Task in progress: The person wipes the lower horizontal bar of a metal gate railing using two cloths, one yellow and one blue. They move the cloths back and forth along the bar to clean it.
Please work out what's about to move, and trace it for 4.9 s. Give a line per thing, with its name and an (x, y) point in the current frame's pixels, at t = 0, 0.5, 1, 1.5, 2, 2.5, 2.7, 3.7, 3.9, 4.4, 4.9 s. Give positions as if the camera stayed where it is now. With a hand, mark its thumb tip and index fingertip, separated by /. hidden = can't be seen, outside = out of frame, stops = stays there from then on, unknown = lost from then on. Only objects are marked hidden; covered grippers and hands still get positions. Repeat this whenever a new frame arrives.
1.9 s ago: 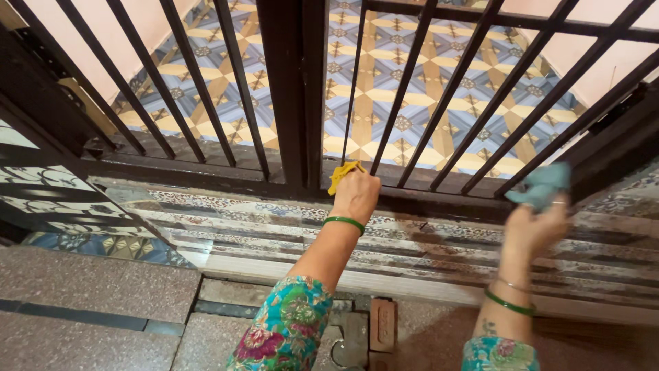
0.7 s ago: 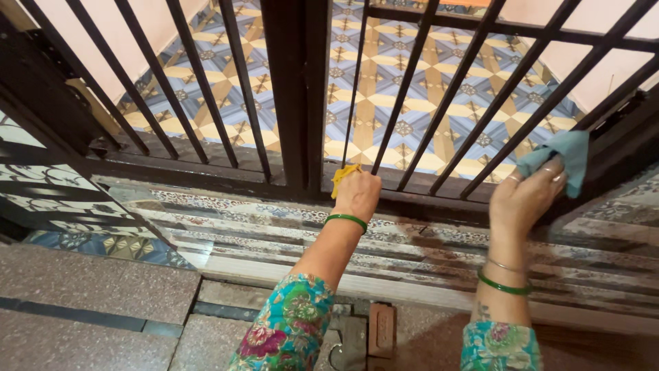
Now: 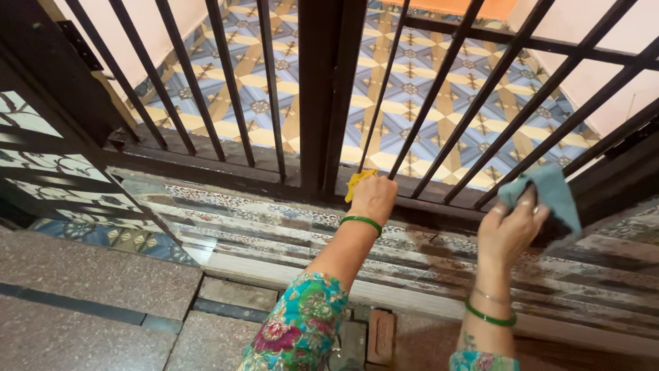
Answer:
yellow cloth: (357, 180) (356, 181) (408, 172) (407, 191) (409, 193) (391, 187) (403, 157) (395, 195) (403, 172) (389, 182) (403, 189)
blue cloth: (546, 196) (500, 189) (506, 216) (541, 193) (486, 200) (490, 214) (494, 172) (455, 194) (455, 194) (451, 193) (448, 191)
left hand: (384, 192)/(385, 192) (384, 192)/(384, 194) (406, 183)/(403, 160) (396, 193)/(399, 194) (396, 193)/(397, 192) (383, 196)/(377, 173) (398, 169)/(387, 139) (383, 200)/(382, 187) (397, 193)/(402, 184) (388, 205)/(391, 202) (416, 211)/(412, 204)
right hand: (506, 201)/(525, 183) (481, 201)/(500, 188) (477, 222)/(489, 206) (505, 200)/(530, 181) (469, 210)/(476, 199) (464, 225)/(477, 202) (460, 184)/(480, 160) (437, 206)/(440, 197) (437, 205)/(440, 192) (434, 203)/(436, 199) (430, 204)/(432, 196)

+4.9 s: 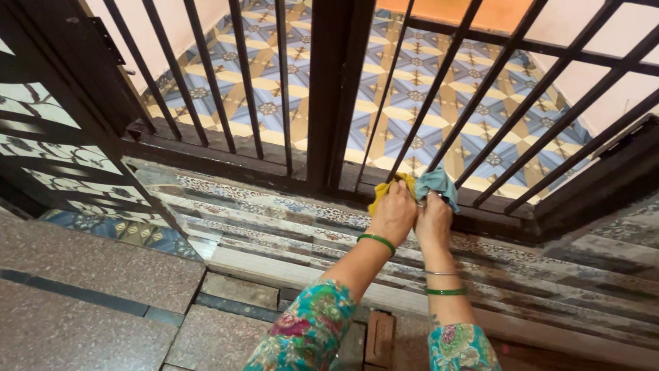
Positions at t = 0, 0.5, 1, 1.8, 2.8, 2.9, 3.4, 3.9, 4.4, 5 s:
yellow cloth: (394, 183) (399, 183) (396, 183) (425, 194) (417, 184) (416, 185) (411, 187) (409, 186) (417, 187) (430, 190)
blue cloth: (437, 187) (459, 202) (470, 184) (508, 164) (520, 181) (503, 194) (615, 176) (524, 214) (566, 171) (491, 199)
left hand: (405, 204)/(402, 198) (417, 208)/(406, 200) (407, 199)/(406, 198) (425, 208)/(425, 205) (429, 202)/(427, 202) (428, 203)/(426, 204) (428, 203)/(426, 204) (427, 204)/(426, 204) (430, 206)/(428, 205) (428, 209)/(431, 207)
right hand: (419, 198)/(421, 191) (447, 217)/(458, 202) (458, 198)/(457, 182) (496, 188)/(501, 168) (509, 206)/(515, 185) (495, 215)/(502, 198) (568, 195)/(581, 179) (510, 218)/(514, 209) (530, 175)/(530, 162) (477, 217)/(477, 208)

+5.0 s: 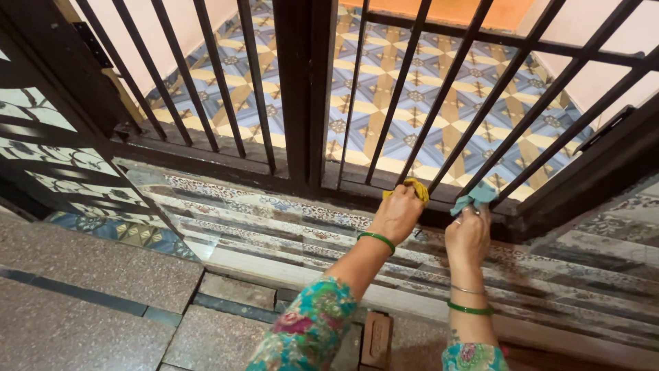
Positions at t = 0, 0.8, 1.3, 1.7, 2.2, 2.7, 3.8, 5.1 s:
yellow cloth: (414, 189) (378, 163) (360, 191) (349, 180) (350, 176) (349, 188) (401, 173) (377, 151)
blue cloth: (475, 197) (473, 195) (476, 199) (411, 204) (435, 208) (515, 228) (538, 182) (509, 214)
left hand: (412, 208)/(415, 206) (372, 173)/(368, 173) (358, 204)/(357, 204) (358, 203)/(359, 197) (354, 202)/(358, 189) (354, 194)/(349, 199) (406, 181)/(397, 172) (386, 157)/(377, 155)
right hand: (461, 216)/(461, 206) (456, 213)/(457, 208) (456, 217)/(461, 209) (392, 216)/(396, 198) (418, 216)/(420, 202) (490, 237)/(501, 230) (510, 189)/(522, 182) (490, 225)/(498, 217)

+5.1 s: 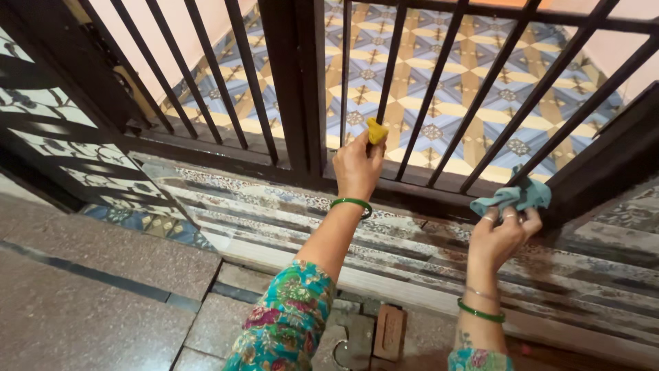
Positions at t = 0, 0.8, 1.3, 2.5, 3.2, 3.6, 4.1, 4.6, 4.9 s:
yellow cloth: (376, 132) (353, 163) (353, 112) (364, 137) (373, 157) (371, 160) (415, 125) (401, 157) (396, 161)
blue cloth: (513, 197) (445, 153) (433, 176) (409, 158) (443, 145) (427, 168) (434, 174) (479, 173) (470, 142)
left hand: (384, 137)/(376, 136) (351, 175)/(350, 157) (349, 122)/(340, 95) (355, 148)/(354, 129) (373, 162)/(366, 161) (363, 168)/(363, 166) (417, 138)/(406, 117) (393, 165)/(393, 156) (387, 167)/(385, 166)
right hand: (493, 208)/(502, 200) (438, 154)/(453, 156) (424, 178)/(438, 178) (402, 162)/(412, 154) (450, 142)/(467, 136) (434, 161)/(448, 165) (427, 185)/(438, 180) (483, 180)/(490, 179) (474, 143)/(490, 144)

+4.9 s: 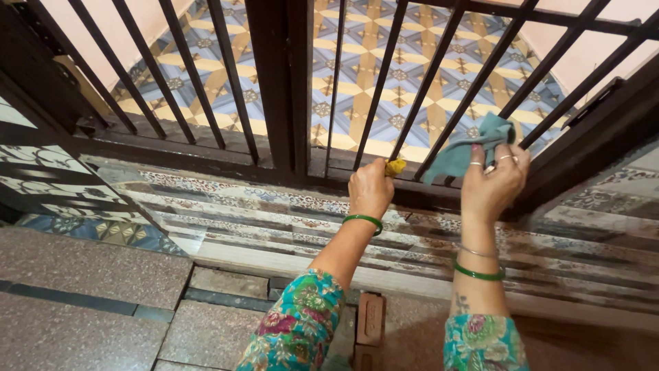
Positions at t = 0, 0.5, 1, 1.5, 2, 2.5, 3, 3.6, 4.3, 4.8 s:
yellow cloth: (394, 167) (397, 169) (395, 171) (396, 172) (395, 174) (397, 172) (397, 184) (242, 115) (246, 141) (237, 105)
blue cloth: (472, 147) (449, 185) (525, 155) (481, 187) (541, 168) (514, 191) (440, 206) (342, 184) (264, 114) (280, 125)
left hand: (385, 174)/(382, 173) (391, 172)/(387, 170) (390, 176)/(386, 172) (391, 176)/(386, 172) (388, 178)/(387, 171) (386, 177)/(389, 168) (381, 185)/(388, 177) (250, 128)/(224, 103) (244, 149)/(240, 130) (241, 113)/(228, 94)
right hand: (476, 148)/(491, 149) (448, 185)/(461, 199) (523, 158)/(534, 165) (478, 193)/(492, 204) (545, 174)/(557, 182) (512, 198)/(519, 206) (448, 205)/(456, 205) (343, 185)/(351, 182) (255, 117)/(267, 111) (268, 127)/(279, 126)

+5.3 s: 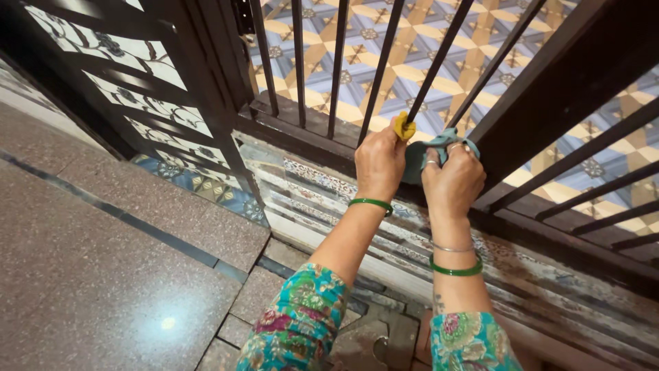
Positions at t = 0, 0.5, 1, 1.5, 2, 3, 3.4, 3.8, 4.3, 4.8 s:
yellow cloth: (404, 127) (377, 145) (376, 97) (360, 140) (346, 87) (310, 71) (315, 85) (318, 118) (272, 86) (279, 93)
blue cloth: (438, 150) (431, 157) (407, 165) (399, 138) (398, 164) (372, 133) (353, 144) (336, 78) (337, 130) (326, 149)
left hand: (404, 135)/(399, 122) (372, 150)/(370, 129) (374, 111)/(370, 87) (343, 149)/(347, 138) (345, 102)/(330, 77) (300, 81)/(288, 56) (309, 90)/(304, 70) (312, 123)/(309, 116) (266, 93)/(258, 69) (286, 91)/(274, 89)
right hand: (429, 150)/(442, 150) (429, 152)/(443, 153) (405, 161)/(417, 170) (402, 134)/(413, 141) (389, 169)/(399, 169) (366, 145)/(366, 128) (350, 152)/(355, 140) (340, 93)/(337, 63) (338, 140)/(332, 123) (326, 156)/(330, 141)

